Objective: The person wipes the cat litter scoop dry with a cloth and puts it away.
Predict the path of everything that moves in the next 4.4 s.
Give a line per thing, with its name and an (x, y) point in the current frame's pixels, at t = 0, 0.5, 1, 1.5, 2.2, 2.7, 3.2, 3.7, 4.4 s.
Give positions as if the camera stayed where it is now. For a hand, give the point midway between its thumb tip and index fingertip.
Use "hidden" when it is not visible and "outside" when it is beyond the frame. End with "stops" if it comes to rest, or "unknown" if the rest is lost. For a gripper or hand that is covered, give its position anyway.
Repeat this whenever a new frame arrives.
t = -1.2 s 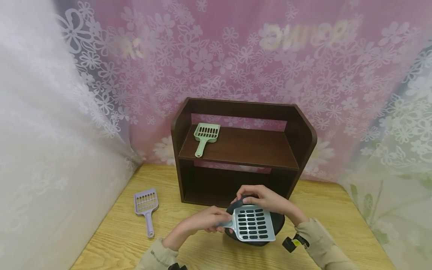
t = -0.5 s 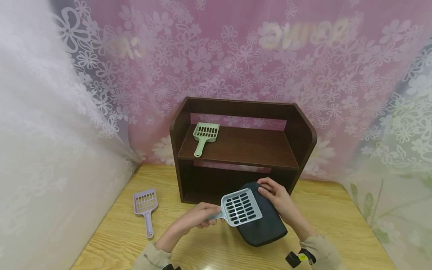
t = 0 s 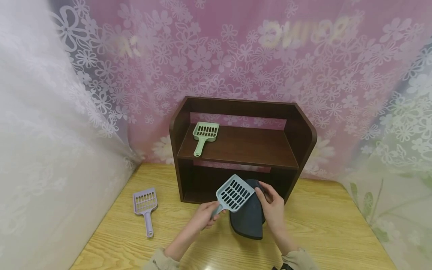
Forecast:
blue litter scoop: (232, 197) (232, 193) (228, 189) (233, 193) (235, 202) (232, 190) (232, 162) (236, 144) (236, 137)
dark cloth: (248, 211) (245, 208) (234, 223) (240, 217) (253, 205) (256, 210) (258, 213) stops
left hand: (227, 205) (229, 204) (229, 201) (231, 205) (230, 211) (225, 200) (225, 172) (231, 153) (239, 142)
right hand: (261, 185) (260, 187) (246, 201) (255, 195) (271, 184) (272, 186) (272, 189) stops

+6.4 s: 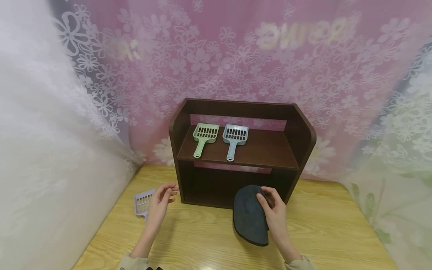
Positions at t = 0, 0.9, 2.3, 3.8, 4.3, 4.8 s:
purple litter scoop: (144, 207) (147, 207) (169, 213) (220, 198) (232, 202) (238, 202)
dark cloth: (251, 215) (252, 217) (256, 219) (264, 197) (254, 196) (259, 198)
left hand: (178, 186) (150, 216) (170, 219) (216, 206) (231, 206) (238, 208)
right hand: (262, 191) (262, 193) (266, 194) (273, 173) (245, 187) (241, 194)

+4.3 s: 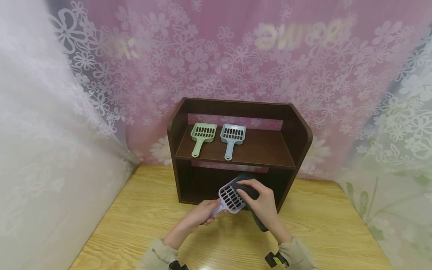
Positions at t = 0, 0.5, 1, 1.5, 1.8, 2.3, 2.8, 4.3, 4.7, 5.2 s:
purple litter scoop: (230, 200) (237, 200) (238, 199) (240, 201) (237, 201) (235, 203) (232, 200) (235, 199) (242, 211) (242, 221)
dark cloth: (252, 195) (256, 197) (258, 196) (260, 198) (255, 193) (257, 198) (260, 219) (246, 224) (255, 216) (254, 218)
left hand: (228, 205) (236, 207) (238, 207) (239, 208) (237, 208) (232, 209) (227, 207) (230, 205) (233, 215) (231, 222)
right hand: (243, 186) (238, 193) (240, 194) (248, 189) (240, 200) (252, 205) (264, 193) (261, 193) (261, 188) (248, 195)

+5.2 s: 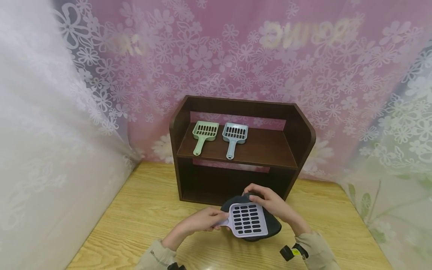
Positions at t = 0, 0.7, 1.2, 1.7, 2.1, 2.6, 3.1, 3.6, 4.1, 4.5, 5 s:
purple litter scoop: (243, 221) (246, 225) (239, 215) (233, 200) (234, 197) (233, 190) (235, 193) (235, 193) (232, 200) (231, 202) (234, 195)
dark cloth: (255, 218) (255, 223) (256, 219) (252, 212) (249, 211) (235, 225) (238, 222) (244, 214) (255, 204) (262, 206) (282, 222)
left hand: (232, 221) (232, 224) (229, 216) (227, 205) (229, 204) (231, 204) (234, 207) (233, 207) (228, 213) (227, 213) (230, 207)
right hand: (250, 195) (246, 200) (259, 191) (271, 191) (263, 193) (250, 204) (254, 202) (259, 192) (271, 185) (281, 186) (299, 197)

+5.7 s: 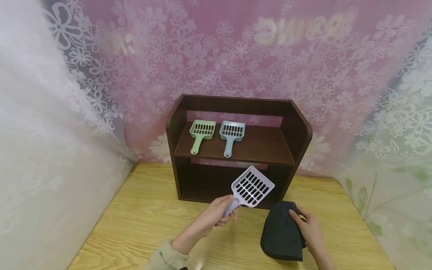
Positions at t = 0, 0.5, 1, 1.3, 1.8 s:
purple litter scoop: (249, 191) (258, 177) (262, 153) (263, 142) (265, 136)
left hand: (241, 201) (250, 189) (256, 164) (259, 152) (266, 143)
right hand: (295, 206) (289, 215) (287, 216) (285, 218) (284, 219)

